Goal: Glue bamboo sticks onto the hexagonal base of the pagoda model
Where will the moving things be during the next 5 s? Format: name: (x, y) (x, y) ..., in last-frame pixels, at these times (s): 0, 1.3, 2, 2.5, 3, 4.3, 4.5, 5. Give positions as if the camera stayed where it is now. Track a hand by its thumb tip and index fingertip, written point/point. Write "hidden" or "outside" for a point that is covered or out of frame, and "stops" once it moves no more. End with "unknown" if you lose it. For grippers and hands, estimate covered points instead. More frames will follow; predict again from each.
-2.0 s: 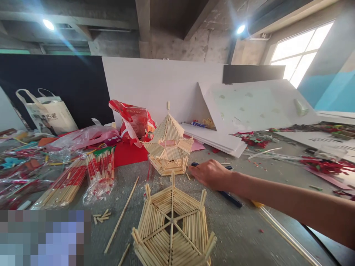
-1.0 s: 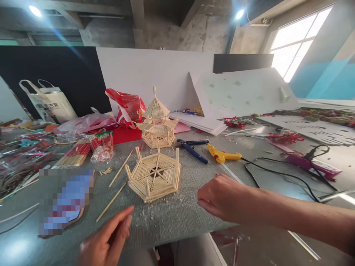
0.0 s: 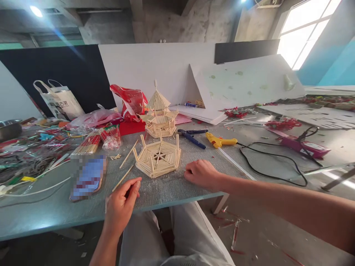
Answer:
left hand: (138, 184)/(139, 181) (138, 183)/(141, 181) (140, 183)/(141, 181) (140, 183)/(141, 181) (139, 184)/(141, 181) (123, 175)/(120, 172) (120, 172)/(120, 171) (126, 172)/(124, 176)
right hand: (189, 172)/(192, 178) (189, 171)/(193, 178) (190, 173)/(193, 180) (189, 170)/(189, 173) (189, 170)/(184, 169) (192, 163)/(193, 168) stops

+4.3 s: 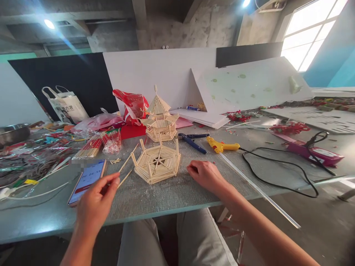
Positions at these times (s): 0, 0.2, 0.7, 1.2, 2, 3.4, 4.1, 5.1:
short bamboo stick piece: hidden hidden hidden hidden hidden (167, 172) (167, 174) (179, 175)
left hand: (120, 180)/(119, 177) (118, 177)/(118, 175) (125, 177)/(123, 181) (112, 155)/(113, 158) unknown
right hand: (191, 169)/(193, 174) (191, 169)/(192, 174) (191, 169)/(192, 174) (191, 168)/(192, 173) (192, 169)/(193, 175) (191, 170)/(193, 177) (185, 175)/(181, 175) (188, 174)/(183, 173)

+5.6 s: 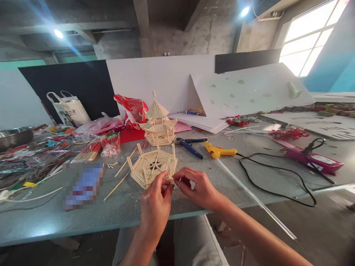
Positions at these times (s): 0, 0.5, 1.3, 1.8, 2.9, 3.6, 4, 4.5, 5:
left hand: (169, 185)/(167, 173) (170, 184)/(166, 173) (169, 184)/(169, 176) (168, 182)/(170, 178) (167, 180)/(169, 180) (167, 179)/(170, 176) (165, 179)/(169, 174) (166, 182)/(170, 175) (167, 182)/(171, 175)
right hand: (179, 183)/(173, 182) (175, 174)/(176, 179) (172, 172)/(175, 176) (171, 173)/(173, 177) (172, 177)/(172, 180) stops

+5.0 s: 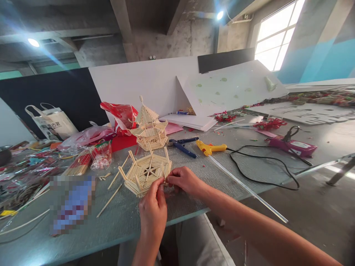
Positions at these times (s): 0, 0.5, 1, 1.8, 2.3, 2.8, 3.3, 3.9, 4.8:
short bamboo stick piece: (165, 182) (165, 182) (165, 182) (165, 182) (164, 183) (165, 182) (166, 182) (165, 183) (166, 198)
left hand: (161, 187)/(165, 179) (161, 187)/(164, 179) (162, 186)/(164, 178) (161, 185)/(163, 178) (161, 186)/(163, 179) (163, 187)/(164, 179) (164, 185)/(164, 178) (163, 187)/(163, 178) (163, 201)/(160, 194)
right hand: (167, 181)/(169, 185) (167, 180)/(169, 185) (167, 180)/(170, 185) (167, 180)/(169, 185) (166, 180)/(168, 186) (168, 181)/(169, 186) (168, 181)/(168, 186) (167, 181)/(169, 186) (172, 201)/(173, 207)

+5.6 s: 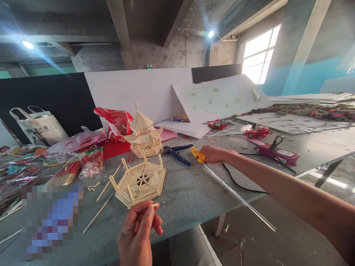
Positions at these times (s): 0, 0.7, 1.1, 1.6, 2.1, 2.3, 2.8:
short bamboo stick piece: (154, 205) (158, 191) (159, 191) (160, 192) (159, 192) (159, 192) (143, 195)
yellow hot glue gun: (199, 155) (202, 171) (207, 191) (205, 193) (205, 194) (205, 195) (203, 164)
left hand: (154, 206)/(151, 205) (157, 193)/(156, 191) (157, 195)/(156, 192) (159, 195)/(157, 192) (159, 194)/(157, 192) (158, 194)/(157, 191) (140, 198)/(139, 195)

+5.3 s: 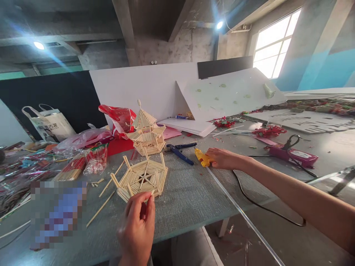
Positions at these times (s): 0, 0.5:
right hand: (214, 164)/(208, 163) (203, 159)/(200, 158)

